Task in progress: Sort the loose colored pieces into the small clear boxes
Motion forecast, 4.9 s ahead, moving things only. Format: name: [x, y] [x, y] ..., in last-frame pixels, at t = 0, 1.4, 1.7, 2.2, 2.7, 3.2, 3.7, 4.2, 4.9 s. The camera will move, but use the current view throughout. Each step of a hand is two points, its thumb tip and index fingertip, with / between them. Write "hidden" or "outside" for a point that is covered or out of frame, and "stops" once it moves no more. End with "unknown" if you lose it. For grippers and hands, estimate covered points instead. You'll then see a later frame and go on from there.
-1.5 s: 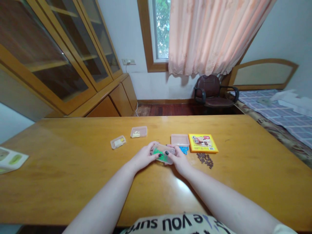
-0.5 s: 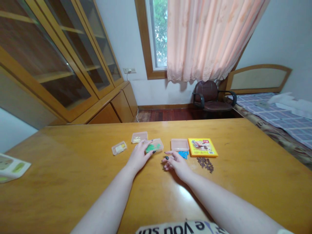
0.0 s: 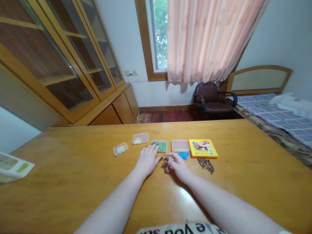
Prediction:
clear box with green pieces: [159, 146] [161, 135] [161, 135] [160, 135] [159, 138] [158, 138] [157, 139] [175, 150] [174, 151]
left hand: [160, 157]/[159, 146] [171, 157]/[175, 144] [166, 146]/[168, 138] [163, 147]/[163, 137] [161, 147]/[160, 137] [156, 142]/[156, 135] [159, 142]/[154, 132] [171, 147]/[170, 139] [172, 147]/[168, 135]
right hand: [167, 160]/[166, 156] [170, 158]/[169, 164] [181, 150]/[177, 155] [182, 148]/[178, 152] [180, 150]/[175, 155] [178, 151]/[174, 156] [178, 150]/[176, 151] [174, 153]/[173, 144] [179, 148]/[174, 144]

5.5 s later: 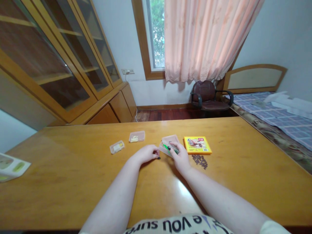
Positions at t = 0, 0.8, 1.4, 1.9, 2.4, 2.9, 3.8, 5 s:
clear box with green pieces: [169, 148] [168, 151] [167, 152] [167, 148] [166, 148] [167, 148] [152, 138] [154, 133]
left hand: [159, 158]/[159, 157] [157, 148]/[157, 149] [159, 145]/[161, 138] [163, 154]/[160, 133] [164, 154]/[162, 135] [165, 154]/[165, 141] [152, 140]/[150, 135] [166, 153]/[171, 143]

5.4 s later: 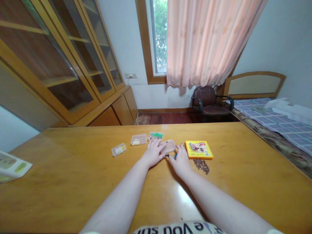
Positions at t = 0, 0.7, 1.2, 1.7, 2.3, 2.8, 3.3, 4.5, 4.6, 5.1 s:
clear hinged plastic box: [167, 146] [161, 141] [162, 142] [163, 143] [167, 147] [169, 151] [169, 150] [170, 151] stops
pile of small blue pieces: [175, 157] [174, 158] [169, 160] [167, 164] [163, 169] stops
left hand: [165, 154]/[167, 144] [157, 145]/[159, 139] [157, 145]/[159, 140] [158, 145]/[159, 140] [163, 152]/[165, 144] [165, 156]/[168, 147] [163, 152]/[165, 143] [165, 150]/[167, 141] [166, 149]/[167, 141] [170, 151]/[169, 140]
right hand: [170, 155]/[177, 146] [168, 157]/[173, 149] [165, 162]/[168, 152] [158, 188]/[153, 168] [167, 155]/[167, 148] [171, 151]/[171, 148] [170, 152]/[172, 148] [171, 153]/[171, 148] stops

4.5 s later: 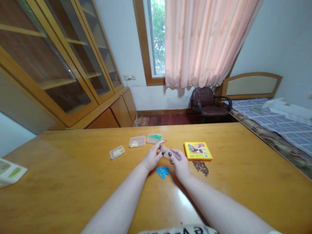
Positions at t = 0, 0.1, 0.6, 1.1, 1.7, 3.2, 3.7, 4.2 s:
clear hinged plastic box: [169, 153] [169, 154] [171, 153] [172, 153] [173, 148] [175, 144] [172, 146] [172, 146]
pile of small blue pieces: [163, 172] [163, 172] [163, 172] [163, 172] [163, 172] [163, 172] [160, 157] [161, 157]
left hand: [164, 152]/[166, 143] [165, 152]/[166, 143] [169, 153]/[168, 142] [166, 151]/[164, 139] [163, 148]/[163, 139] [162, 153]/[165, 148] [162, 154]/[163, 151] [163, 156]/[164, 157]
right hand: [170, 155]/[171, 149] [170, 155]/[170, 149] [171, 155]/[170, 149] [180, 148]/[173, 147] [179, 146]/[173, 143] [176, 140]/[175, 142] stops

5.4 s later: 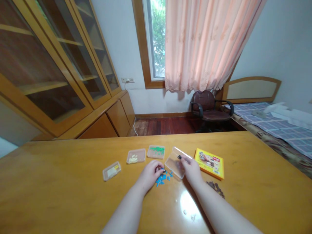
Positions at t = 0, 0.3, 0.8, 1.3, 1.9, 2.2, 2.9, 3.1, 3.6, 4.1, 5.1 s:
left hand: [163, 170]/[163, 170] [164, 166]/[164, 165] [161, 165]/[165, 161] [170, 177]/[173, 175] [168, 174]/[168, 174] [167, 173]/[167, 173] [164, 164]/[166, 163] [160, 161]/[164, 158] [162, 170]/[163, 168] [163, 167]/[162, 168] [166, 166]/[165, 167]

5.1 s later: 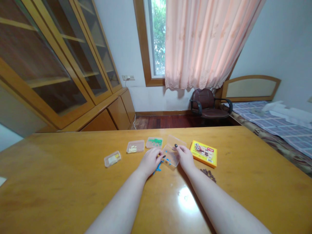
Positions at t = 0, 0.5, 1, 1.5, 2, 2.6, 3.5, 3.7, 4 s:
clear hinged plastic box: [173, 151] [176, 148] [175, 150] [174, 150] [175, 150] [169, 157] [176, 149] stops
left hand: [163, 155]/[163, 157] [162, 164]/[160, 157] [161, 158]/[160, 161] [163, 161]/[160, 162] [161, 160]/[161, 162] [162, 155]/[163, 151] [173, 171]/[173, 156] [175, 173]/[177, 161] [171, 167]/[176, 160]

